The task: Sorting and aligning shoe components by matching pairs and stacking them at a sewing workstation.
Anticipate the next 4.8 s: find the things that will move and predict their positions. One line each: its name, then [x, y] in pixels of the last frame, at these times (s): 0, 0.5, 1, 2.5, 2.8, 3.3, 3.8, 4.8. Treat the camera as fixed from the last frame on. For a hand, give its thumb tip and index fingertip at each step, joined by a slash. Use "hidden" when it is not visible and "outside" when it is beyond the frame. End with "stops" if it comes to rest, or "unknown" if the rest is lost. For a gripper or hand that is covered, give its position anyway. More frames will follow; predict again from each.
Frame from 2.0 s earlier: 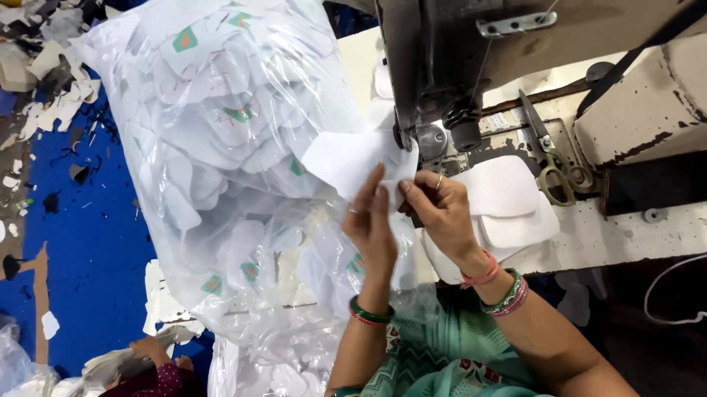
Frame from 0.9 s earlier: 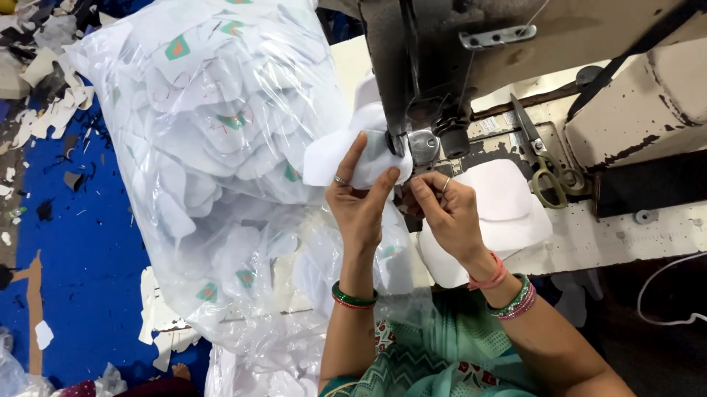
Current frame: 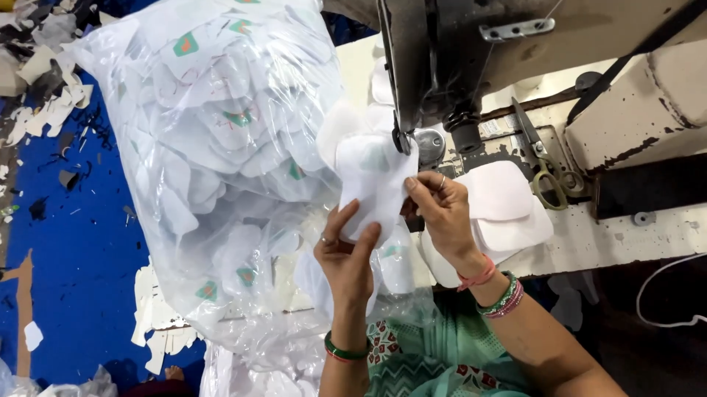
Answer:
white shoe tongue with lining: [376, 182] [378, 181] [369, 157] [375, 155] stops
plain white lining piece: [488, 193] [488, 193] [488, 193] [456, 241] [439, 253] [441, 260] [439, 263] [438, 297]
white shoe tongue with green logo: hidden hidden hidden [341, 272] [342, 272] [306, 260] [378, 252] [425, 280]
left hand: [371, 223]/[352, 200] [405, 222]/[387, 180] [394, 202]/[375, 156] [350, 270]/[355, 251] [335, 268]/[319, 270] [292, 253]/[286, 247] [383, 274]/[345, 243] [408, 266]/[393, 229]
right hand: [410, 182]/[402, 188] [432, 170]/[425, 170] outside/[698, 114] [494, 246]/[492, 227] [477, 247]/[474, 229] [477, 255]/[475, 238] [471, 264]/[459, 239] [454, 282]/[444, 261]

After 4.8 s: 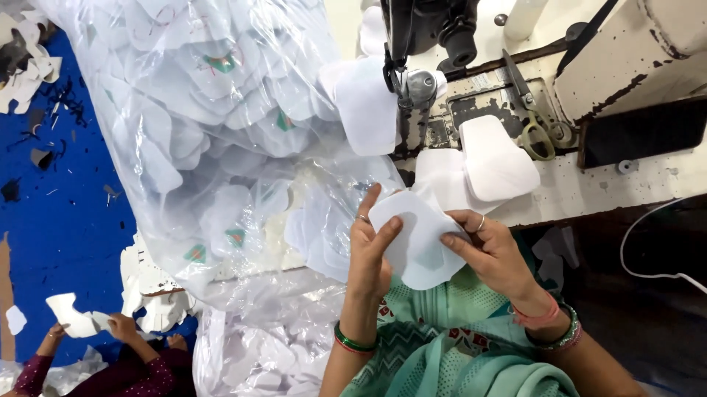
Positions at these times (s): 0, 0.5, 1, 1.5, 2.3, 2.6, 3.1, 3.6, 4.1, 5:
plain white lining piece: [431, 240] [423, 231] [405, 235] [400, 218] [371, 116] [371, 112] [366, 91] [365, 87] [352, 77] [348, 116]
white shoe tongue with green logo: [418, 238] [422, 236] [409, 238] [403, 224] [371, 120] [372, 116] [366, 93] [365, 90] [352, 79] [348, 117]
left hand: [400, 222]/[384, 189] [406, 242]/[406, 208] [403, 221]/[401, 212] [402, 203]/[400, 196] [369, 92]/[370, 90] [399, 172]/[345, 144] [387, 131]/[372, 110] [391, 130]/[370, 103] [386, 114]/[361, 88] [371, 142]/[360, 115]
right hand: [446, 239]/[436, 221] [451, 244]/[447, 220] [455, 249]/[446, 230] [450, 251]/[440, 223] [411, 144]/[402, 117] [411, 143]/[403, 115] unknown

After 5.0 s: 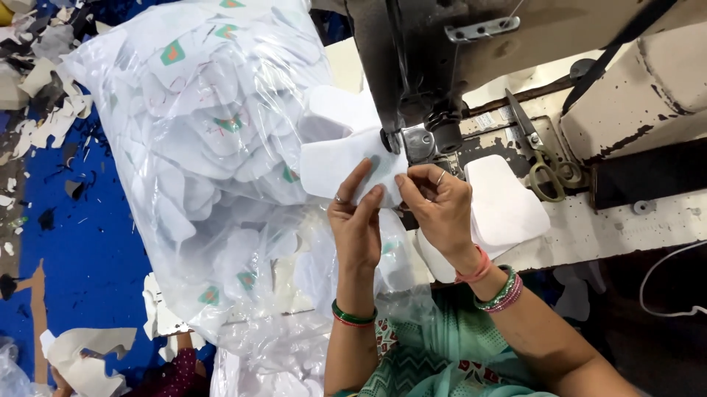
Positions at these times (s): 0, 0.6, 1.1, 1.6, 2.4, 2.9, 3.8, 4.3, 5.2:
plain white lining piece: [353, 168] [356, 157] [358, 167] [369, 179] [366, 166] [361, 166] [352, 161] stops
white shoe tongue with green logo: [353, 168] [356, 157] [359, 167] [370, 180] [366, 166] [362, 166] [351, 156] stops
plain white lining piece: [506, 202] [506, 202] [506, 202] [506, 202] [506, 202] [506, 202] [493, 204] [464, 266] [474, 394]
left hand: [378, 190]/[366, 163] [390, 178]/[368, 149] [372, 184]/[363, 157] [364, 211]/[341, 189] [397, 203]/[369, 161] [367, 187]/[348, 156] [470, 261]/[469, 237] [467, 268]/[474, 252] [443, 338]/[443, 326]
right hand: [400, 178]/[401, 181] [418, 181]/[428, 169] [389, 190]/[382, 193] [398, 183]/[392, 180] [612, 98]/[613, 93] unknown

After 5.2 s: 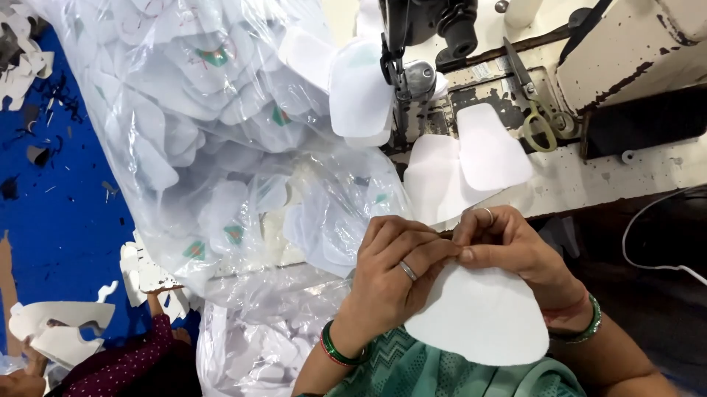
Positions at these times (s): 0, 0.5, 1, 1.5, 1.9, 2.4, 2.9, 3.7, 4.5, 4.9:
plain white lining piece: [481, 312] [474, 322] [470, 333] [478, 336] [464, 336] [465, 333] [465, 337] [472, 333] [512, 223] [493, 140]
left hand: [450, 260]/[452, 245] [444, 271]/[447, 257] [440, 279]/[444, 269] [443, 275]/[441, 273] [440, 286]/[443, 276] [438, 286]/[444, 275] [437, 275]/[435, 270] [435, 291]/[441, 281] [412, 300]/[435, 296] [358, 271]/[370, 262]
right hand: [465, 255]/[466, 253] [461, 264]/[462, 261] [454, 279]/[460, 276] [457, 284]/[457, 277] [456, 284]/[460, 277] [451, 288]/[454, 281] [450, 284]/[451, 277] [451, 294]/[455, 284] [547, 201]/[552, 185] [507, 167]/[513, 152]

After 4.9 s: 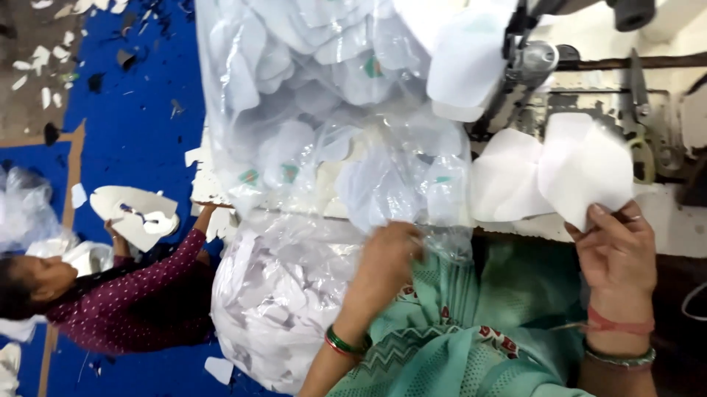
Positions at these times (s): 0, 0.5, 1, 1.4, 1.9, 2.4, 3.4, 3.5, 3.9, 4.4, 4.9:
plain white lining piece: [588, 176] [585, 179] [558, 185] [555, 191] [536, 204] [517, 261] [493, 240] [493, 237] [513, 190] [526, 215] [510, 197]
white shoe tongue with green logo: [381, 193] [380, 191] [388, 191] [391, 197] [358, 218] [511, 278] [491, 237] [489, 232] [549, 225] [494, 225] [501, 226]
left hand: [405, 263]/[420, 258] [395, 211]/[378, 211] [415, 218]/[397, 187] [385, 202]/[375, 182] [371, 205]/[365, 198] [495, 267]/[491, 255] [481, 246]/[475, 230] [481, 241]/[474, 224] [537, 265]/[525, 203] [471, 228]/[458, 217] [486, 235]/[475, 221]
right hand: [594, 209]/[606, 195] [583, 217]/[592, 199] [572, 218]/[577, 202] [572, 224]/[573, 208] [562, 237]/[559, 219] [533, 266]/[528, 242] [537, 257]/[518, 237] [536, 254]/[519, 233] [547, 256]/[542, 232] [546, 250]/[533, 230] [529, 260]/[524, 231]

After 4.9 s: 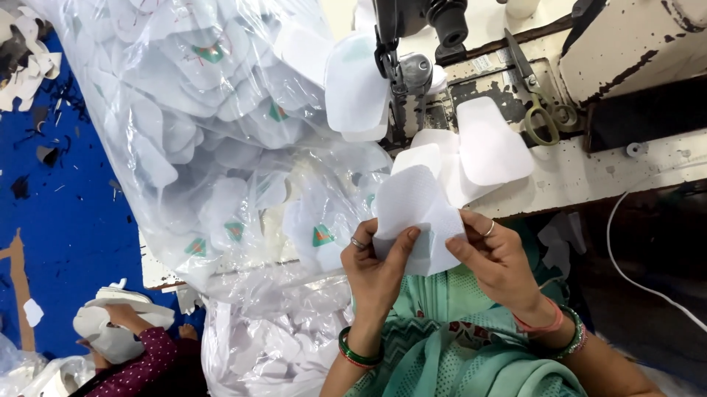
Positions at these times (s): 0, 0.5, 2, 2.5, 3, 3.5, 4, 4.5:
plain white lining piece: [425, 187] [402, 236] [346, 70] [344, 75] [346, 70] [335, 53] [332, 86] [342, 103]
white shoe tongue with green logo: [418, 221] [400, 237] [346, 70] [344, 75] [346, 70] [335, 53] [332, 86] [342, 103]
left hand: [411, 232]/[400, 221] [405, 239]/[404, 226] [368, 120]/[311, 95] [370, 109]/[355, 89] [380, 113]/[357, 84] [384, 90]/[354, 62] [402, 134]/[347, 92] [371, 125]/[357, 98]
right hand: [459, 240]/[447, 215] [442, 251]/[435, 229] [392, 109]/[377, 93] [660, 47]/[649, 38] [667, 50]/[668, 39] [481, 162]/[475, 149] [393, 144]/[387, 130] [390, 110]/[390, 117]

